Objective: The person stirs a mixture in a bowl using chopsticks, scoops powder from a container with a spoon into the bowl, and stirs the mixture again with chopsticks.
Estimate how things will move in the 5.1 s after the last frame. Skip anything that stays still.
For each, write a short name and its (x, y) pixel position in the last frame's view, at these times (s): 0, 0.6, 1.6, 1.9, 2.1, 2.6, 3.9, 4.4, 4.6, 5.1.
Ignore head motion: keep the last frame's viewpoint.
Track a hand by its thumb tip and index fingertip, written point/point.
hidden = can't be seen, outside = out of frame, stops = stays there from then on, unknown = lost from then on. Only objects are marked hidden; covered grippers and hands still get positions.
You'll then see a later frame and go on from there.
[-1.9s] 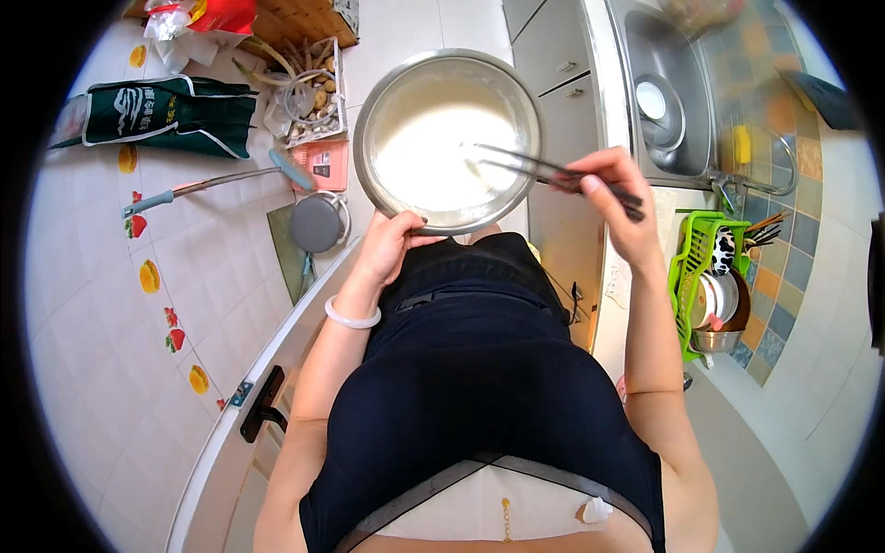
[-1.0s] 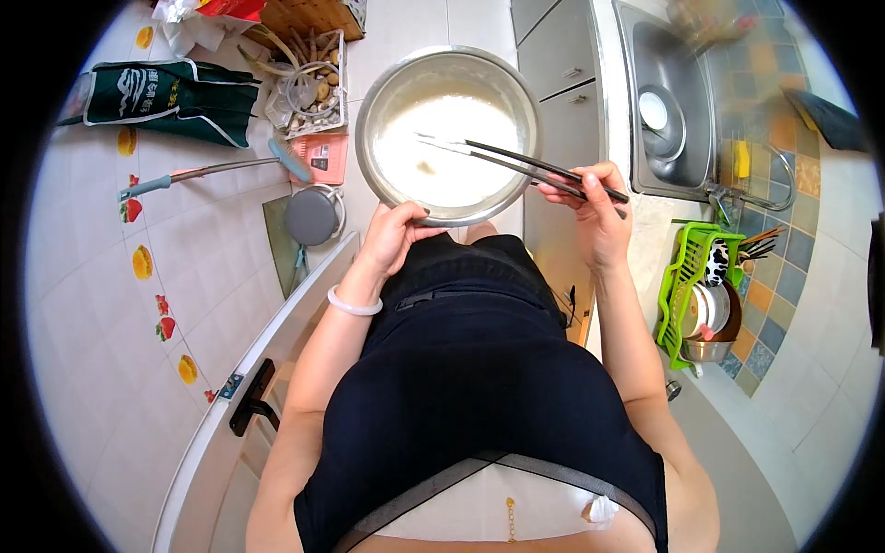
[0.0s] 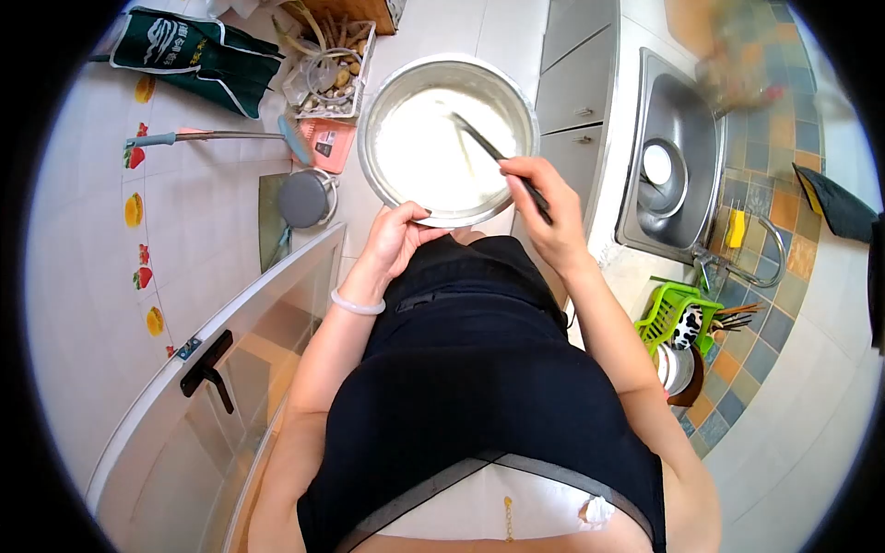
steel mixing bowl: (448, 141) (470, 127) (499, 132) (484, 126) (496, 130) (455, 129) (192, 234) (181, 264) (191, 277) (240, 329)
pair of black chopsticks: (503, 165) (555, 178) (542, 153) (555, 205) (514, 173) (503, 213) (388, 215) stops
door with frosted glass and black handle: (228, 415) (228, 415) (228, 415) (228, 415) (228, 415) (228, 415) (228, 415) (215, 455) (242, 463) (319, 484)
left hand: (420, 207)/(439, 201) (449, 194)/(464, 188) (473, 195)/(487, 189) (458, 189)/(474, 187) (469, 192)/(485, 189) (438, 197)/(455, 191) (220, 272)/(221, 255) (211, 289)/(208, 276) (223, 296)/(219, 286) (275, 334)/(270, 327)
right hand: (514, 183)/(509, 167) (567, 210)/(559, 186) (551, 182)/(540, 156) (568, 228)/(555, 207) (527, 206)/(516, 177) (514, 235)/(494, 208) (189, 295)/(162, 308) (181, 346)/(165, 353) (194, 344)/(182, 354) (247, 371)/(243, 395)

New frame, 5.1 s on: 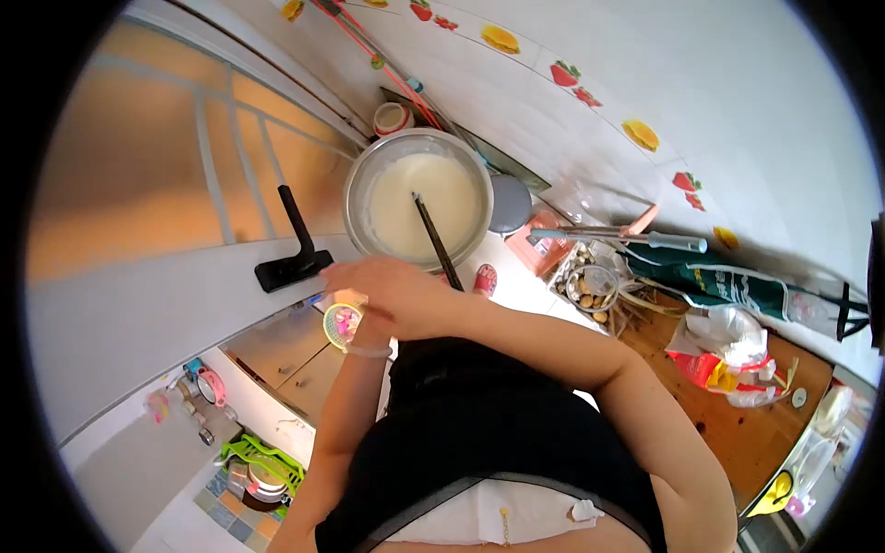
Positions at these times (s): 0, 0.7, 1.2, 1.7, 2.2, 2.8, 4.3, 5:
steel mixing bowl: (418, 200) (341, 177) (351, 160) (353, 159) (351, 153) (353, 153) (347, 141) (349, 142)
metal spoon: hidden hidden (384, 115) (384, 115) (395, 124) (392, 117) (346, 137) (338, 130)
left hand: (392, 263)/(402, 253) (338, 216)/(346, 211) (343, 188)/(348, 185) (345, 182)/(347, 180) (343, 174)/(347, 171) (347, 173)/(351, 171) (345, 162)/(349, 159) (348, 164)/(352, 159)
right hand: (374, 301)/(343, 277) (339, 148)/(326, 142) (387, 119)/(387, 116) (392, 115)/(390, 113) (399, 125)/(401, 126) (394, 118)/(397, 116) (356, 136)/(350, 134) (355, 131)/(343, 127)

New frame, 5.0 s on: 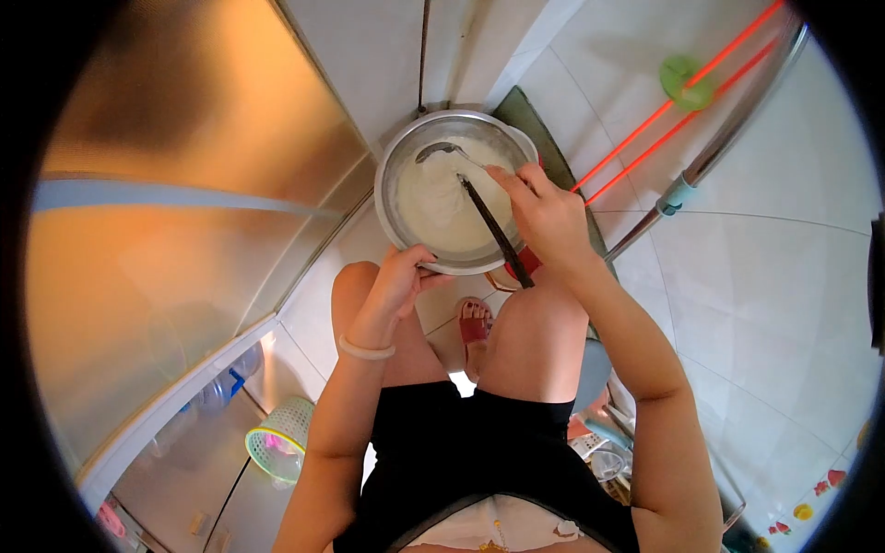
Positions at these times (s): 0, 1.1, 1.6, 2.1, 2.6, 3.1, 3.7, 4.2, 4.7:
steel mixing bowl: (455, 194) (416, 237) (425, 221) (433, 202) (436, 197) (440, 215) (483, 130) (476, 36) (449, 69)
metal spoon: (467, 160) (487, 164) (516, 162) (514, 172) (505, 161) (515, 159) outside hidden hidden
door with frosted glass and black handle: (187, 228) (187, 228) (187, 228) (187, 228) (187, 228) (187, 228) (187, 228) (187, 228) outside
left hand: (429, 252)/(436, 237) (397, 296)/(403, 282) (404, 280)/(412, 272) (408, 258)/(418, 251) (409, 256)/(421, 249) (412, 281)/(419, 270) (453, 201)/(474, 207) (570, 58)/(532, 90) (610, 138)/(584, 131)
right hand: (519, 202)/(496, 170) (494, 166)/(490, 166) (539, 173)/(532, 166) (551, 202)/(541, 179) (551, 205)/(540, 176) (548, 165)/(548, 148) (650, 39)/(630, 25) outside outside

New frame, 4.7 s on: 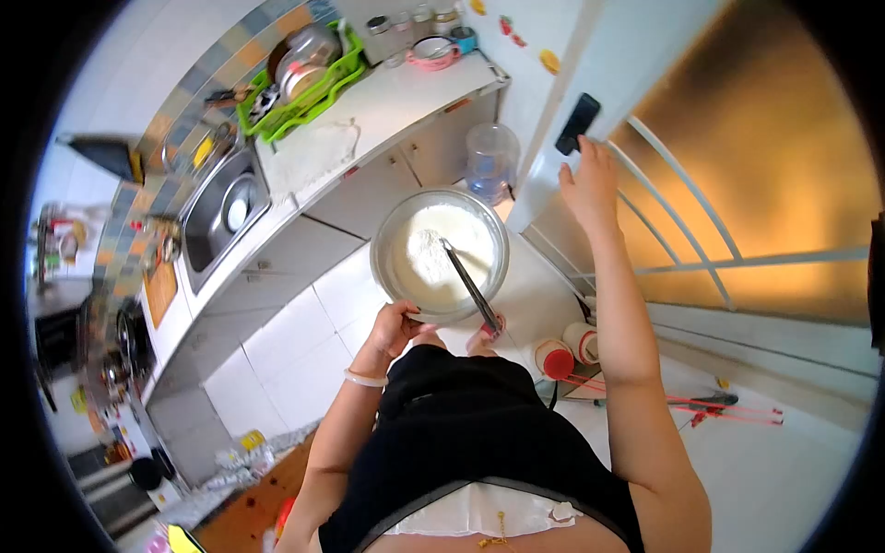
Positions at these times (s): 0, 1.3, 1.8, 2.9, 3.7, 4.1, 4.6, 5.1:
steel mixing bowl: (440, 256) (241, 192) (276, 166) (274, 161) stops
pair of black chopsticks: (472, 286) (319, 212) (329, 148) (339, 134) (334, 147) (331, 162) (329, 142) (327, 147)
door with frosted glass and black handle: (698, 194) (64, 162) hidden hidden hidden hidden hidden hidden
left hand: (412, 306)/(425, 306) (232, 234)/(243, 229) (271, 195)/(283, 192) (266, 191)/(271, 193) stops
right hand: (563, 166)/(582, 136) (214, 210)/(209, 201) (249, 125)/(255, 130) (263, 126)/(267, 127) (259, 134)/(262, 138) (251, 146)/(255, 151) (257, 132)/(260, 134) (252, 137)/(253, 140)

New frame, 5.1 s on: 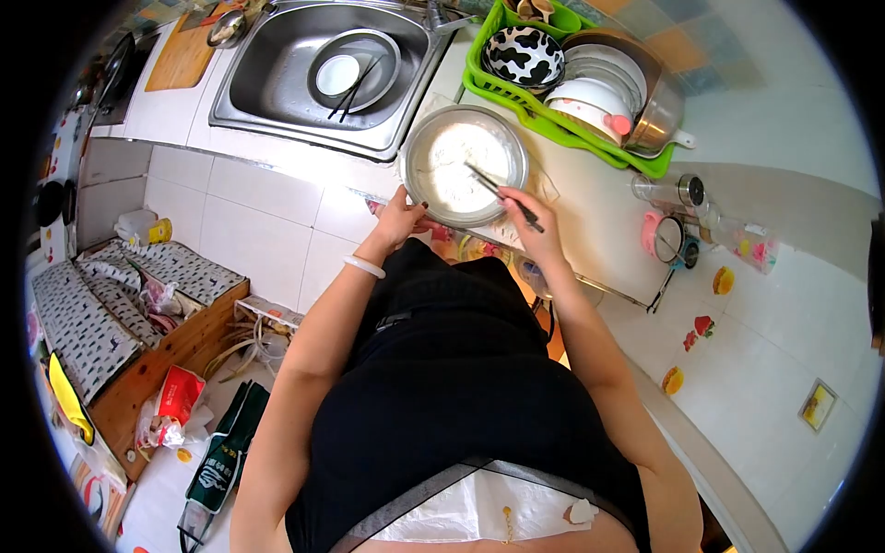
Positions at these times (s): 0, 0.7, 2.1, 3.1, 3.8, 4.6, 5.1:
steel mixing bowl: (463, 166) (461, 163) (440, 152) (305, 97) (285, 91) (291, 80) (305, 24)
pair of black chopsticks: (505, 198) (481, 209) (475, 189) (357, 104) (309, 75) (320, 99) (352, 36)
left hand: (425, 204)/(418, 184) (423, 202)/(417, 182) (408, 205)/(413, 195) (282, 150)/(293, 146) (259, 144)/(271, 135) (276, 132)/(285, 124) (294, 69)/(305, 67)
right hand: (507, 202)/(502, 191) (483, 215)/(476, 203) (479, 182)/(474, 183) (337, 91)/(342, 97) (285, 72)/(290, 71) (322, 86)/(300, 79) (440, 22)/(444, 13)

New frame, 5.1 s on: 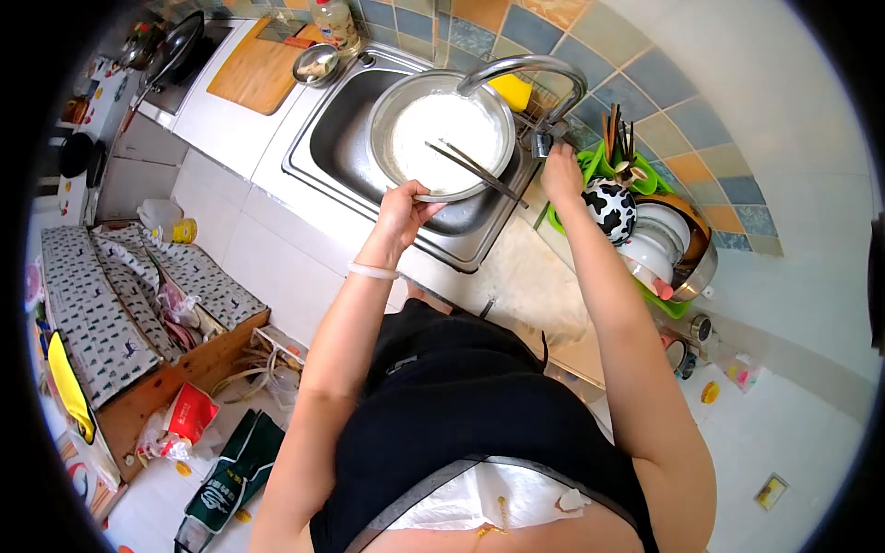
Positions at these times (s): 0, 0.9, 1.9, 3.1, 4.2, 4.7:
steel mixing bowl: (441, 135) (447, 127) (450, 128) (448, 117) (437, 177) (437, 244)
pair of black chopsticks: (477, 171) (477, 171) (477, 171) (477, 171) (477, 171) (450, 262)
left hand: (422, 186)/(433, 188) (426, 176)/(435, 179) (429, 176)/(440, 178) (426, 164)/(437, 165) (414, 231)/(422, 223) (421, 292)/(427, 284)
right hand: (552, 165)/(556, 153) (550, 171)/(554, 161) (546, 172)/(553, 161) (542, 175)/(553, 160) (487, 254)/(518, 199) (438, 268)/(438, 264)

